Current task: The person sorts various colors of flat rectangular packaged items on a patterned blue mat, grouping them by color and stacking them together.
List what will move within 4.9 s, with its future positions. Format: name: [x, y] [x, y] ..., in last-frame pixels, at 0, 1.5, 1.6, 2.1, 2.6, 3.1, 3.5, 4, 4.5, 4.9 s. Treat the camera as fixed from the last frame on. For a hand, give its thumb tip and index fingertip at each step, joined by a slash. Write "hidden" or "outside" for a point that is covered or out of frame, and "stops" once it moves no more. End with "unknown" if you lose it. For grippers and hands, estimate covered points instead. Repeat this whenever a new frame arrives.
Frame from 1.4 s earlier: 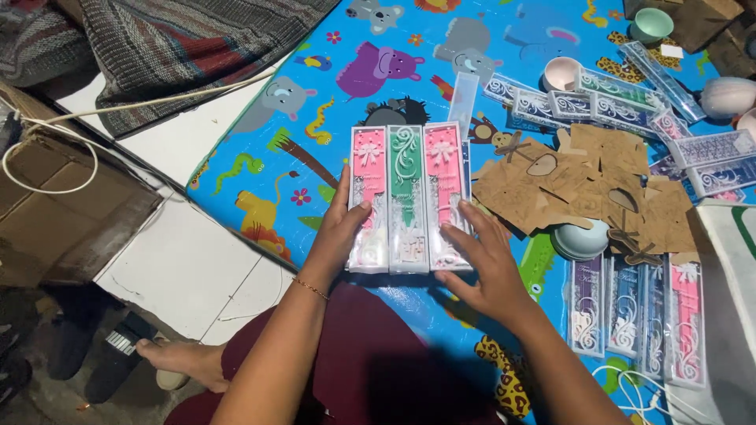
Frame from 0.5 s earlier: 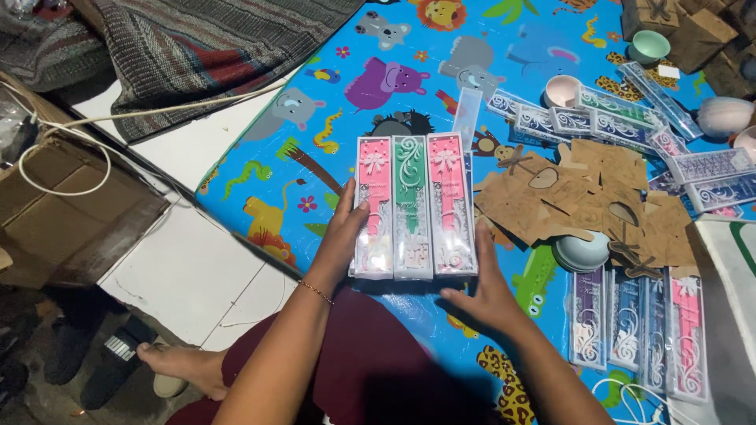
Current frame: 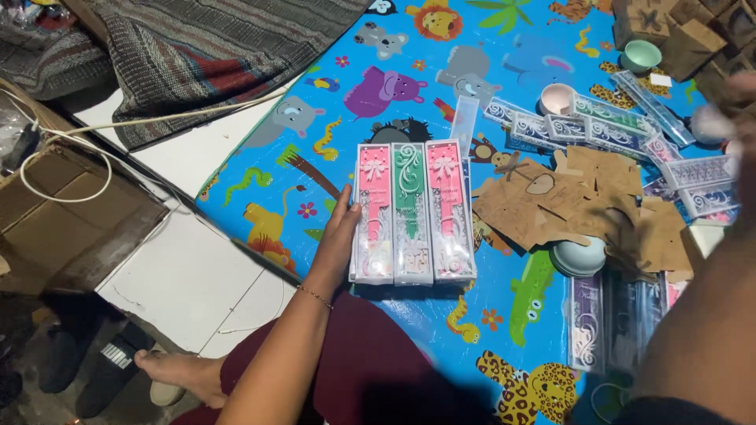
purple packaged item with white bow: [585, 321] [585, 321] [585, 321] [585, 321] [585, 321] [589, 285] [566, 292] [503, 255] [452, 203] [452, 203]
light blue bowl: [578, 255] [578, 255] [582, 247] [569, 195] stops
pile of brown cardboard cutouts: [579, 205] [579, 205] [586, 199] [576, 163] stops
left hand: [357, 203]/[347, 183] [362, 199]/[374, 181] [365, 199]/[366, 181] [364, 199]/[364, 182] [360, 204]/[363, 182] [367, 203]/[366, 183] [367, 206]/[364, 184] [375, 210]/[352, 176] stops

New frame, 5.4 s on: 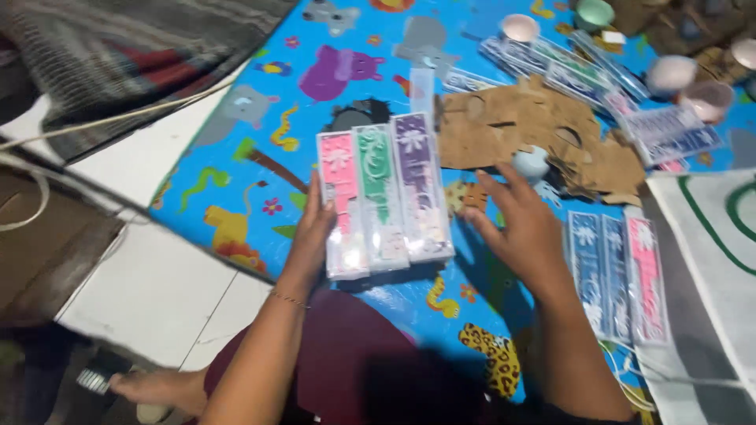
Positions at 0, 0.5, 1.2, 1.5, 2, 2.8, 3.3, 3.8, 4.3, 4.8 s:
blue packaged item with white bow: [587, 272] [584, 274] [520, 241] [397, 201] [368, 197] [371, 198] [374, 198] [377, 198] [381, 199] [384, 200]
left hand: [332, 202]/[312, 170] [328, 195]/[309, 166] [335, 200]/[317, 169] [340, 205]/[320, 167] [350, 211]/[337, 169] [354, 215]/[351, 179] [381, 256]/[364, 193] [393, 276]/[391, 225] [400, 274]/[399, 225] [397, 274]/[402, 224]
right hand: [472, 213]/[480, 178] [557, 276]/[577, 266] [514, 239]/[519, 210] [393, 198]/[396, 165] [356, 193]/[367, 166] [374, 199]/[376, 171] [398, 214]/[389, 188] [420, 211]/[418, 167] [415, 220]/[413, 172] [423, 216]/[422, 169]

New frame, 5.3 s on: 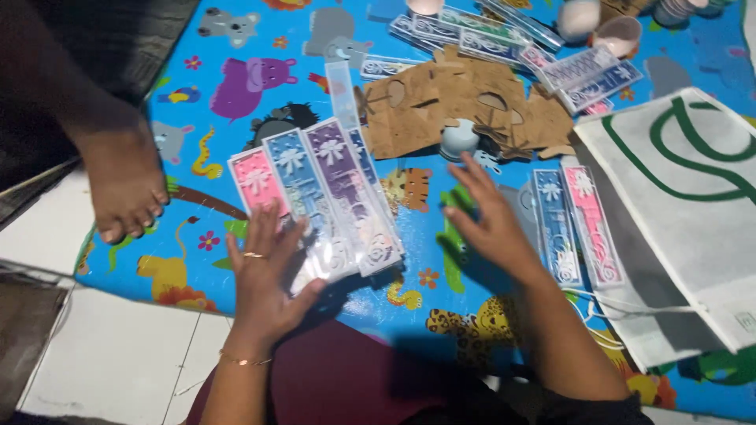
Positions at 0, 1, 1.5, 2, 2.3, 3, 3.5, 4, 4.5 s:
pink packaged item with white bow: [593, 224] [435, 182] [309, 199] [267, 221] [263, 226] [269, 223] [265, 225] stops
left hand: [329, 283]/[307, 222] [267, 202]/[221, 174] [264, 208]/[273, 181] [242, 207]/[269, 208] [242, 214]/[255, 222] [257, 216]/[229, 185] [212, 212]/[216, 180] [232, 199]/[236, 173] [226, 209]/[237, 179]
right hand: [448, 210]/[449, 166] [432, 194]/[421, 154] [297, 212]/[284, 164] [281, 231]/[267, 207] [290, 248]/[272, 224] [376, 199]/[373, 155] [390, 175]/[375, 153] [370, 191]/[358, 160] [363, 193]/[354, 164]

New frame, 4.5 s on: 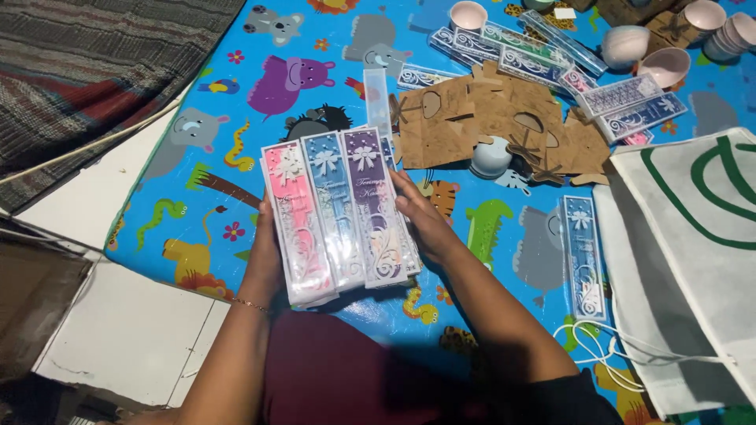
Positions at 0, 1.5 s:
left hand: [266, 200]/[276, 171] [287, 207]/[264, 169]
right hand: [395, 198]/[388, 168] [376, 221]/[388, 155]

